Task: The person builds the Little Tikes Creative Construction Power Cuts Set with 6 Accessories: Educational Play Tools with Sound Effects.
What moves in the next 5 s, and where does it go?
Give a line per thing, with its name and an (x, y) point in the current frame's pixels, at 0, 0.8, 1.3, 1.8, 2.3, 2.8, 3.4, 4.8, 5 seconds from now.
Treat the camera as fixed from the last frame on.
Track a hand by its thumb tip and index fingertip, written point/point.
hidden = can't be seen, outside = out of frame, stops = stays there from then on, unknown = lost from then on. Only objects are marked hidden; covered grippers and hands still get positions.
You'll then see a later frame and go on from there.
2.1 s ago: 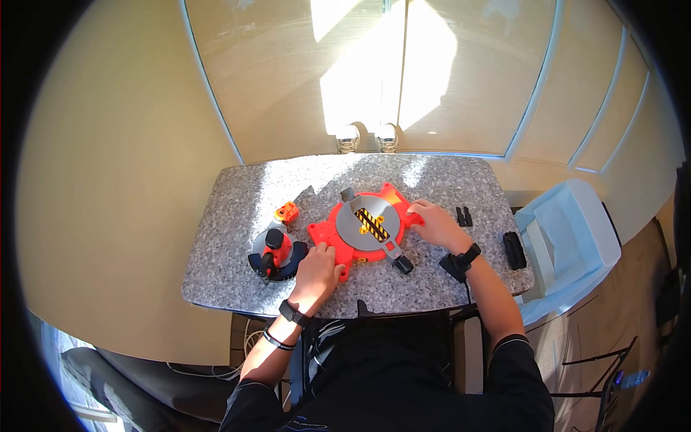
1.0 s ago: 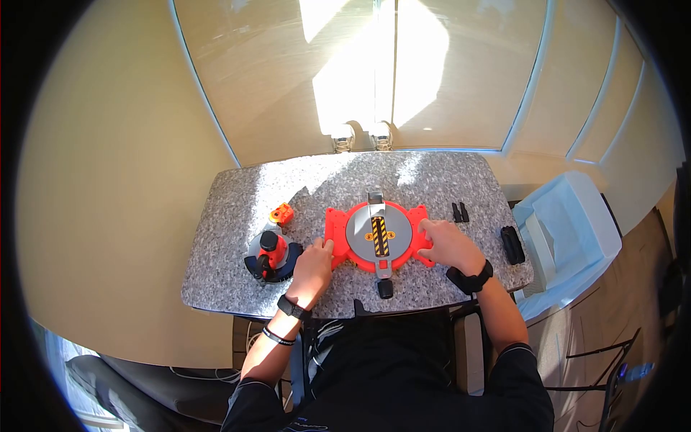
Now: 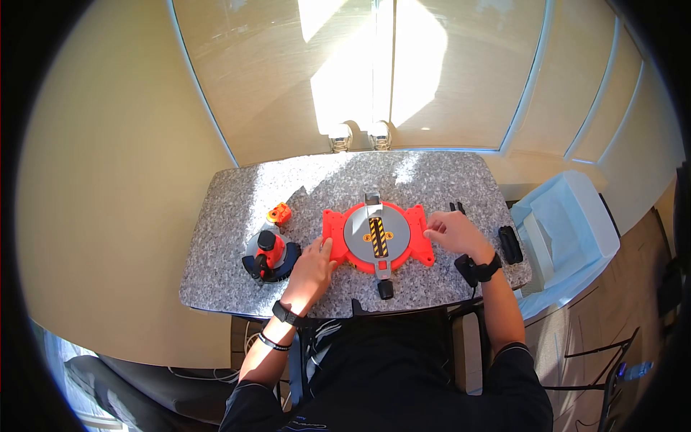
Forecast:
small black fence piece: (461, 207) (461, 209) (460, 204) (415, 215) (407, 221) stops
right hand: (427, 235)/(433, 228) (461, 213)/(469, 206) (462, 210)/(468, 204) (426, 215)/(423, 210) (419, 219)/(414, 215) (417, 220)/(413, 216) (416, 221)/(413, 216) (450, 217)/(451, 208) (450, 219)/(454, 212)

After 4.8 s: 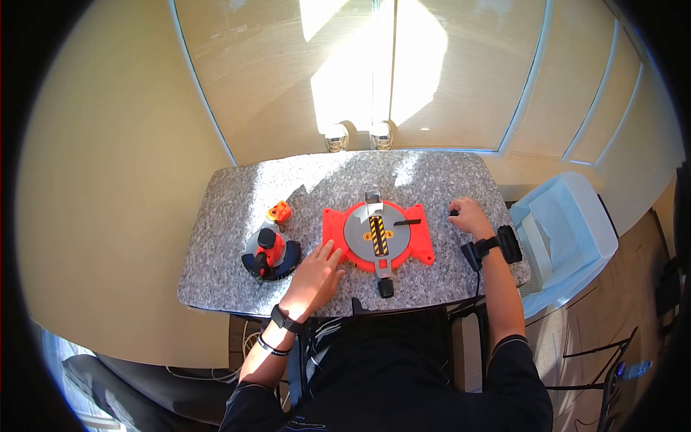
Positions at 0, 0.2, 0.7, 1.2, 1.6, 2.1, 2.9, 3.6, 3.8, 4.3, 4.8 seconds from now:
small black fence piece: (453, 213) (454, 214) (458, 220) (425, 213) (373, 230) (362, 224) (348, 224) stops
left hand: (341, 270)/(339, 247) (340, 272)/(338, 248) (342, 268)/(341, 244) (351, 249)/(348, 228) (358, 236)/(360, 217) (346, 225)/(350, 218) (334, 221)/(340, 220) (336, 222)/(339, 220) stops
right hand: (449, 217)/(451, 208) (449, 219)/(453, 212) (457, 217)/(458, 204) (429, 210)/(427, 200) (390, 227)/(390, 221) (379, 225)/(378, 215) (402, 239)/(402, 227) (409, 245)/(410, 232) (411, 248)/(410, 237) (412, 251)/(412, 241) unknown

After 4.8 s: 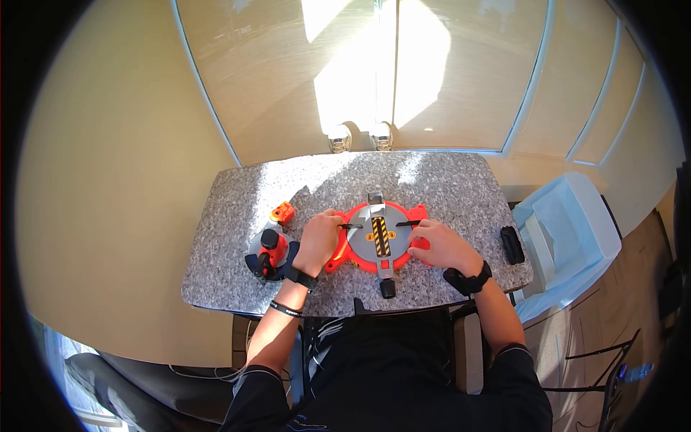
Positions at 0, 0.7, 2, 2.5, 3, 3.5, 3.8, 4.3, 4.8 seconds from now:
red and black toy saw head: (273, 247) (273, 247) (274, 250) (274, 249) (276, 245) (280, 240) (303, 242) (333, 247) (345, 239)
left hand: (339, 225)/(342, 222) (280, 221)/(277, 208) (254, 245)/(249, 252) (256, 246)/(250, 250) (255, 241)/(247, 241) (259, 232)/(251, 231) (282, 235)/(271, 229) (315, 239)/(303, 229) (327, 225)/(314, 211)

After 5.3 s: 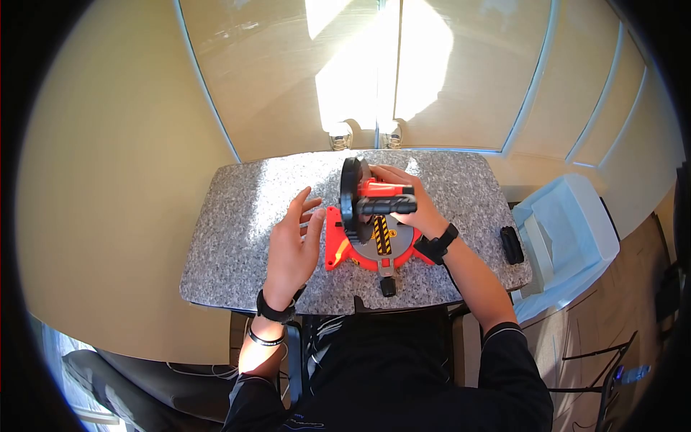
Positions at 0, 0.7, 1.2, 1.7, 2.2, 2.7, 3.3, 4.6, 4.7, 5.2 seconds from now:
red and black toy saw head: (366, 198) (387, 172) (390, 173) (390, 181) (391, 187) (391, 191) (390, 195) stops
left hand: (321, 209)/(312, 190) (351, 258)/(349, 236) (353, 264)/(349, 248) (353, 264)/(351, 245) (350, 261)/(350, 248) (350, 260)/(350, 250) (349, 261)/(350, 252) (349, 259)/(351, 247) stops
right hand: (378, 195)/(369, 165) (383, 186)/(378, 175) (384, 190)/(380, 179) (386, 200)/(384, 189) (386, 209)/(387, 195) (389, 204)/(391, 198) (392, 214)/(392, 201) (450, 191)/(446, 155) (448, 193)/(440, 162) (432, 199)/(428, 186)

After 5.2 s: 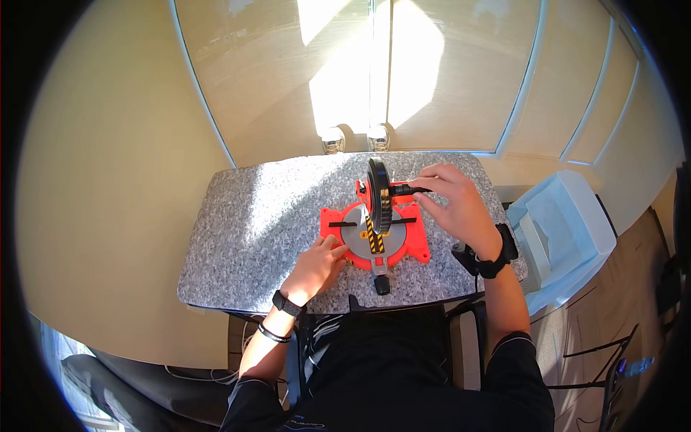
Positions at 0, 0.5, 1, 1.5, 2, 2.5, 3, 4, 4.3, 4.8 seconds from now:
red and black toy saw head: (383, 195) (383, 208) (383, 219) (384, 221) (384, 215) (384, 202) (384, 201) (383, 217) (383, 221) (383, 223)
right hand: (420, 195)/(416, 182) (419, 221)/(419, 210) (415, 248)/(415, 240) (412, 255)/(415, 249) (416, 245)/(415, 234) (421, 236)/(422, 230) (421, 221)/(417, 200) (421, 245)/(413, 230) (419, 250)/(411, 242) (416, 252)/(412, 250)

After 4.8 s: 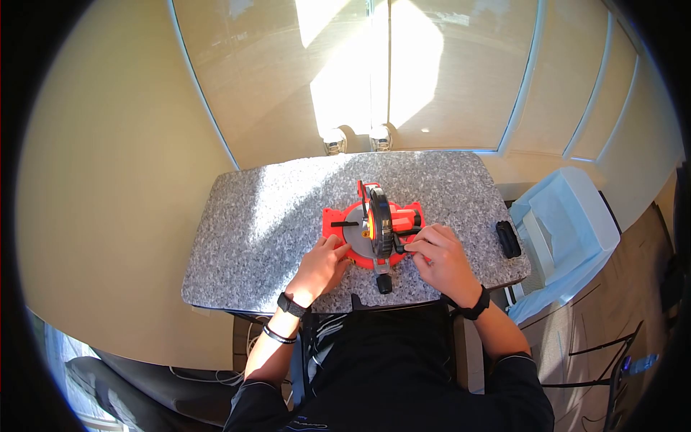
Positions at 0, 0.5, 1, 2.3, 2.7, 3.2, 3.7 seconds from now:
red and black toy saw head: (384, 221) (384, 219) (384, 214) (385, 198) stops
left hand: (347, 260)/(349, 245) (348, 261)/(349, 245) (348, 261)/(349, 245) (343, 263)/(346, 246) (324, 257)/(326, 239) (308, 254)/(310, 238) (295, 247)/(296, 229)
right hand: (416, 250)/(413, 247) (417, 250)/(412, 245) (423, 245)/(415, 236) (491, 214)/(491, 209) (504, 217)/(507, 215) (504, 247)/(516, 233) (507, 244)/(521, 229)

